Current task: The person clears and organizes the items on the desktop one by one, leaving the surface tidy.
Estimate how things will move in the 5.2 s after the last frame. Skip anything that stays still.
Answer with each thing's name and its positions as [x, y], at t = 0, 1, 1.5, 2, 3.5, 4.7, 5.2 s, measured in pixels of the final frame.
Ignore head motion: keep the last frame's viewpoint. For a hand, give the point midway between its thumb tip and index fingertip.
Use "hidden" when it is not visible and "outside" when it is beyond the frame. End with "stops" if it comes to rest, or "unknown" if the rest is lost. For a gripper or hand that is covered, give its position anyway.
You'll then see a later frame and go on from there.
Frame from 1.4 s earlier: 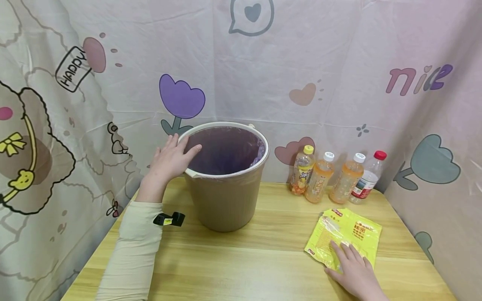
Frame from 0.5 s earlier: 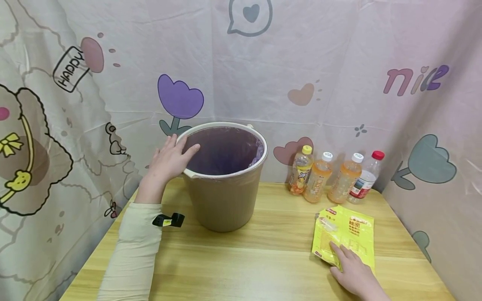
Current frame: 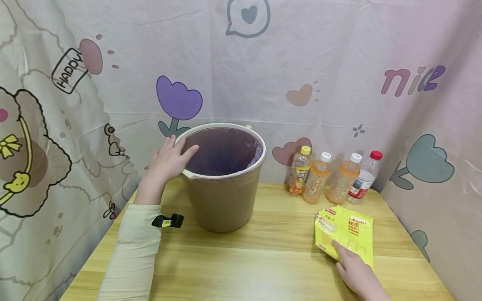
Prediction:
yellow snack bag: [346, 236] [349, 232] [350, 232] [350, 232] [336, 220] [325, 207] [323, 199]
right hand: [333, 256] [347, 251] [354, 250] [358, 248] [352, 229] [339, 212] [338, 204]

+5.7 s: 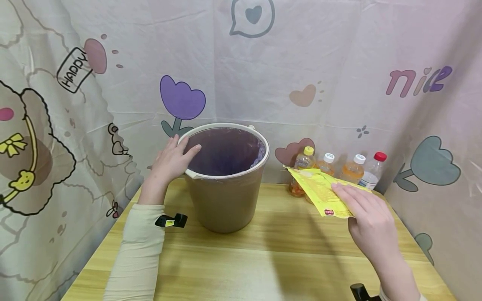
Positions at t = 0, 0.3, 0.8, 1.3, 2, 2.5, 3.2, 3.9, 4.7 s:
yellow snack bag: [325, 191] [326, 185] [326, 173] [321, 165] [297, 166] [274, 170] [254, 172] [238, 172] [234, 175]
right hand: [346, 197] [348, 190] [346, 170] [338, 161] [308, 161] [283, 171] [268, 171] [256, 170] [248, 172]

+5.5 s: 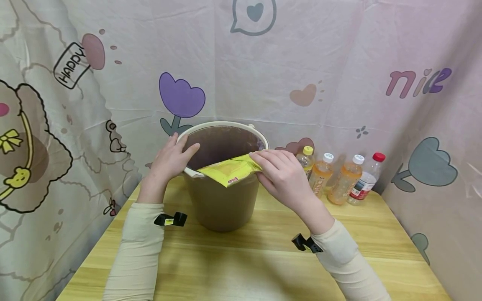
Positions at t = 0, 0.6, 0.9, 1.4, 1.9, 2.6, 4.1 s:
right hand: [250, 162] [249, 165] [254, 167] [269, 176] [289, 195] [321, 206] [384, 189]

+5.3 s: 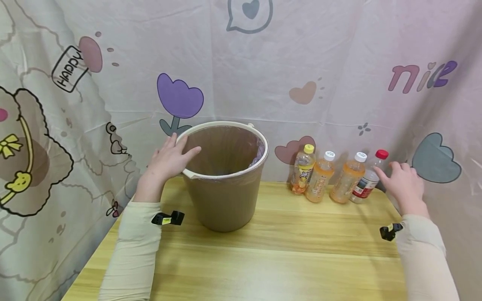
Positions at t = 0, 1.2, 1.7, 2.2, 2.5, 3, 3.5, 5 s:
clear water bottle with red cap: [368, 178] [368, 178] [369, 180] [370, 183] [371, 185] [372, 190] [372, 193] [352, 199]
right hand: [382, 169] [376, 164] [377, 167] [379, 172] [381, 174] [380, 183] [376, 188] [348, 195]

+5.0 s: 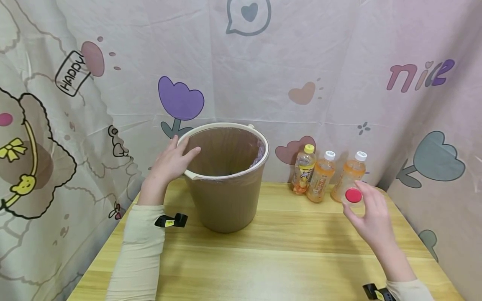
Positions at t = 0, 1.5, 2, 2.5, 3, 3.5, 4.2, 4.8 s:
clear water bottle with red cap: [352, 196] [302, 184] [292, 171] [282, 158] [267, 153] [251, 155] [239, 152] [208, 170]
right hand: [348, 194] [297, 191] [286, 183] [271, 173] [254, 171] [237, 174] [228, 168] [227, 178]

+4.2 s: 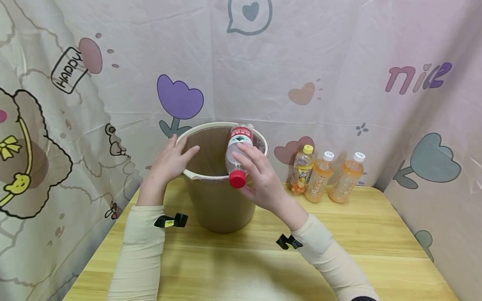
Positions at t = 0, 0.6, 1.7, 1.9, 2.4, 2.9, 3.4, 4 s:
clear water bottle with red cap: [240, 152] [208, 170] hidden hidden hidden hidden hidden hidden
right hand: [228, 168] [227, 179] [260, 189] [268, 191] [290, 191] [316, 192] [340, 192] [357, 189]

